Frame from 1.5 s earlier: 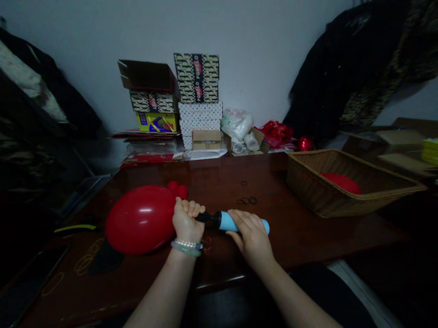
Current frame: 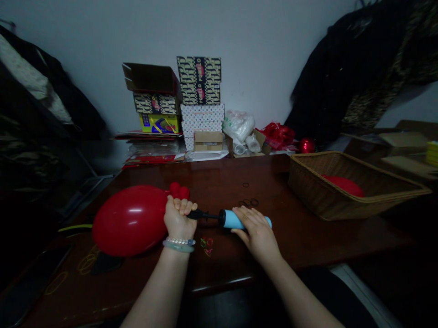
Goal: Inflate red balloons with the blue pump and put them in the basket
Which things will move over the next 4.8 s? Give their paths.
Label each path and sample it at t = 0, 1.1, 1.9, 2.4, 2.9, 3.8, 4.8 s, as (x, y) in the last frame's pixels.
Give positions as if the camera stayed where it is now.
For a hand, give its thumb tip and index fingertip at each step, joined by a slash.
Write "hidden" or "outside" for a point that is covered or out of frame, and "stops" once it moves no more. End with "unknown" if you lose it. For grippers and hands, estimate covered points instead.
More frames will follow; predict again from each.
red balloon: (132, 220) (141, 216) (131, 220) (137, 219) (122, 221) (125, 224) (140, 219)

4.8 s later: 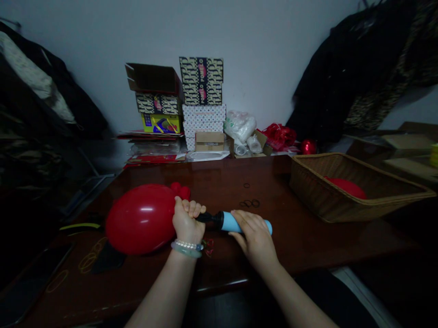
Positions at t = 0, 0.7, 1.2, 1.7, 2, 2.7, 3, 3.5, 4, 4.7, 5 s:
red balloon: (142, 219) (124, 225) (142, 219) (122, 223) (121, 225) (132, 223) (121, 225) (144, 217) (122, 224) (142, 220) (131, 222)
blue hand pump: (235, 222) (245, 221) (236, 226) (241, 219) (244, 221) (237, 222) (243, 220) (236, 226) (244, 220) (236, 224) (239, 221)
left hand: (179, 194)/(186, 212) (166, 195)/(172, 211) (184, 197)/(189, 214) (167, 194)/(171, 210) (170, 195)/(175, 211) (175, 195)/(180, 211) (169, 194)/(174, 210) (182, 196)/(188, 214) (168, 194)/(175, 210) (182, 196)/(190, 214) (172, 194)/(178, 211)
right hand: (232, 232)/(232, 213) (242, 228)/(241, 210) (232, 233)/(232, 215) (239, 228)/(237, 209) (241, 229)/(240, 210) (234, 231)/(233, 211) (241, 228)/(240, 210) (231, 234)/(231, 215) (241, 229)/(240, 210) (233, 232)/(232, 213) (237, 229)/(236, 210)

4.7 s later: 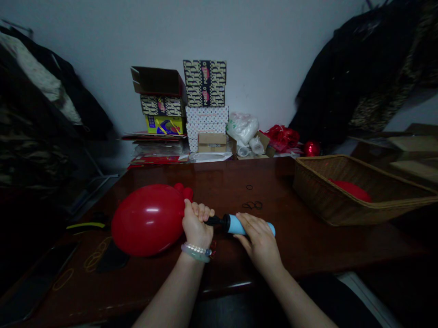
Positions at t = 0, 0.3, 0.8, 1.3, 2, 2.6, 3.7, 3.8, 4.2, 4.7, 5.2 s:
red balloon: (149, 220) (138, 222) (137, 224) (148, 217) (136, 225) (140, 222) (139, 215) (135, 219) (118, 222) (116, 221) (113, 221)
left hand: (188, 197)/(195, 215) (177, 195)/(183, 211) (179, 197)/(183, 213) (186, 196)/(193, 214) (180, 198)/(185, 213) (181, 195)/(190, 213) (184, 195)/(192, 213) (180, 193)/(187, 212) (169, 192)/(176, 210) unknown
right hand: (237, 234)/(236, 215) (241, 230)/(240, 211) (244, 230)/(244, 212) (235, 234)/(235, 215) (245, 230)/(243, 212) (237, 233)/(237, 213) (236, 234)/(235, 214) (236, 233)/(236, 213) (244, 230)/(244, 211) (236, 234)/(237, 215) (242, 231)/(241, 211)

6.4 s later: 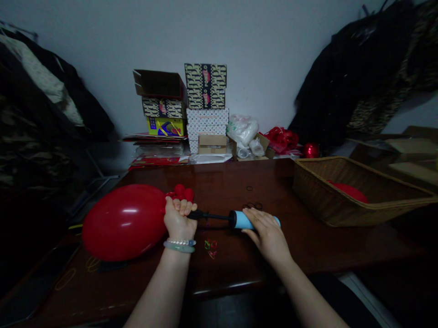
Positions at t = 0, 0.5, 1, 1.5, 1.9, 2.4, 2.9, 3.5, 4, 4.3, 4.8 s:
red balloon: (126, 222) (141, 224) (145, 215) (116, 224) (140, 222) (138, 216) (130, 226) (146, 218) (129, 223) (144, 222) (140, 219)
blue hand pump: (247, 220) (247, 221) (241, 224) (248, 219) (247, 220) (241, 223) (247, 220) (239, 225) (249, 220) (247, 222) (242, 223)
left hand: (170, 194)/(177, 210) (181, 195)/(186, 212) (188, 195)/(196, 214) (170, 193)/(177, 210) (178, 195)/(185, 212) (185, 195)/(193, 213) (176, 195)/(181, 211) (185, 196)/(191, 213) (175, 195)/(179, 211) (185, 196)/(190, 213) (181, 195)/(187, 212)
right hand: (244, 229)/(243, 211) (245, 229)/(243, 212) (238, 233)/(237, 214) (245, 228)/(244, 209) (244, 229)/(243, 211) (238, 231)/(237, 213) (245, 228)/(243, 210) (236, 234)/(235, 214) (247, 228)/(246, 210) (243, 230)/(242, 212) (240, 231)/(239, 212)

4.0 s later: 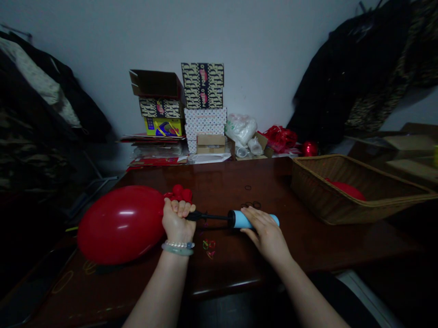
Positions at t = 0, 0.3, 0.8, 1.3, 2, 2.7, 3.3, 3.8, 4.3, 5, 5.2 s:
red balloon: (123, 225) (137, 224) (134, 221) (126, 228) (135, 224) (125, 229) (137, 220) (112, 226) (142, 217) (125, 226) (127, 224)
blue hand pump: (246, 220) (243, 222) (238, 223) (245, 221) (237, 225) (245, 220) (238, 224) (245, 219) (238, 225) (240, 221) (242, 221)
left hand: (170, 196)/(174, 212) (180, 196)/(185, 214) (176, 196)/(182, 213) (172, 196)/(177, 213) (182, 196)/(188, 213) (171, 197)/(176, 213) (180, 196)/(188, 214) (168, 194)/(174, 211) (184, 196)/(192, 215) (169, 195)/(175, 211) (173, 196)/(177, 212)
right hand: (244, 228)/(242, 210) (240, 230)/(238, 212) (237, 232)/(236, 213) (244, 228)/(242, 210) (234, 234)/(233, 214) (243, 228)/(242, 210) (235, 232)/(234, 214) (244, 228)/(242, 210) (235, 234)/(234, 215) (239, 230)/(237, 211) (240, 230)/(238, 211)

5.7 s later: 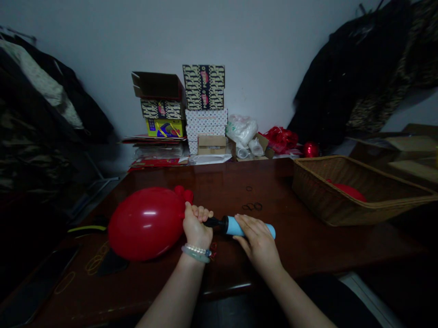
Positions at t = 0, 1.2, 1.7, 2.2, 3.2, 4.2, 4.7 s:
red balloon: (146, 224) (145, 223) (140, 226) (139, 224) (129, 223) (139, 221) (140, 222)
left hand: (189, 200)/(195, 216) (188, 200)/(193, 215) (182, 198)/(186, 213) (183, 200)/(187, 213) (179, 198)/(183, 212) (182, 197)/(188, 213) (185, 199)/(189, 214)

